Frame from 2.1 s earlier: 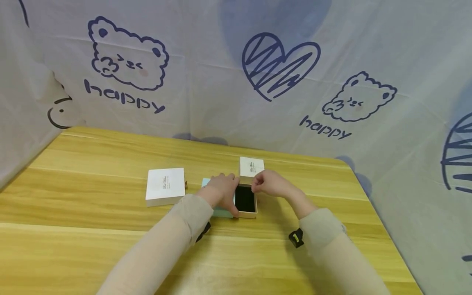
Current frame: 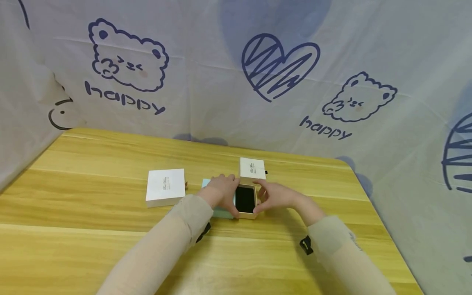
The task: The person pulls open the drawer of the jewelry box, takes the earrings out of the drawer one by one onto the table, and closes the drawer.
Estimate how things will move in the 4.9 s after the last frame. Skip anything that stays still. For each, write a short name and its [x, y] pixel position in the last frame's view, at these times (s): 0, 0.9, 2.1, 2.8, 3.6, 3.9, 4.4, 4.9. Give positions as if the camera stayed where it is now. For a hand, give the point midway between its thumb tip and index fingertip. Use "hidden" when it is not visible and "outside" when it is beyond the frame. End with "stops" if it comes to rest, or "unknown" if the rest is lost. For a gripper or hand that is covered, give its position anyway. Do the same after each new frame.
light blue jewelry box: [220, 199] [219, 198] [218, 198] [218, 199] [217, 199] [217, 194] [220, 178] [221, 175]
left hand: [238, 195] [223, 194] [225, 194] [224, 195] [224, 195] [223, 189] [226, 180] [207, 176]
right hand: [250, 192] [248, 196] [236, 200] [231, 200] [227, 196] [228, 192] [234, 188] [238, 189]

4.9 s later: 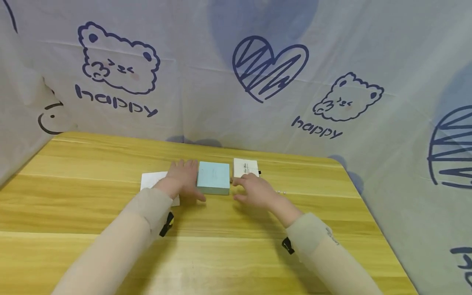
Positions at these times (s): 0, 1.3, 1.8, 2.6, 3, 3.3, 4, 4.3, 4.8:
large white jewelry box: [160, 188] [196, 213] [204, 210] stops
left hand: [201, 178] [206, 211] [212, 208] stops
right hand: [232, 189] [227, 197] [223, 202] [227, 204] [227, 203] [229, 202] [235, 205] [237, 205] [239, 206]

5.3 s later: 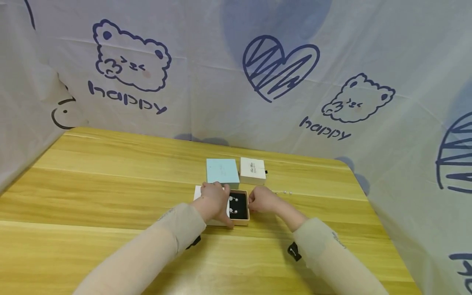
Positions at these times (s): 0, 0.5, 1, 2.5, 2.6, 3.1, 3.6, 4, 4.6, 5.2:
white drop earring: [233, 198] [233, 198] [233, 198] [260, 190] [270, 190] [279, 195] stops
right hand: [250, 204] [253, 205] [254, 203] [261, 188] [269, 187] [280, 194] [277, 185] [246, 199] [236, 211] [238, 208]

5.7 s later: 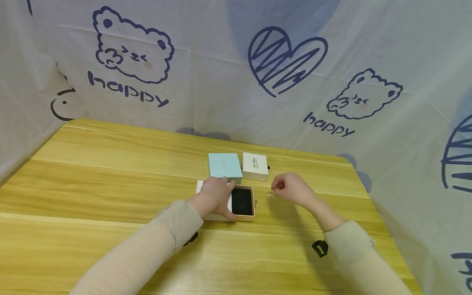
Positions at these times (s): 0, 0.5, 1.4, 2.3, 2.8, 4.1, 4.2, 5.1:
large white jewelry box: [214, 201] [214, 201] [214, 201] [213, 200] [213, 200] [213, 201] [213, 201] [189, 196]
white drop earring: [271, 193] [292, 198] hidden [295, 198] stops
left hand: [234, 198] [234, 198] [233, 197] [212, 197] [206, 197] [206, 199] [206, 199] [180, 197]
right hand: [271, 189] [291, 194] [250, 193] [245, 197] [241, 196] [224, 198] [224, 198] [229, 202]

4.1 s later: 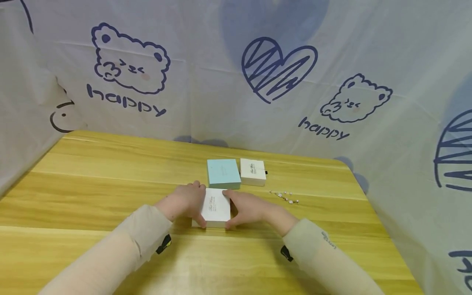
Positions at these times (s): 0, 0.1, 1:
large white jewelry box: [212, 207] [212, 207] [187, 204]
left hand: [205, 206] [205, 206] [179, 204]

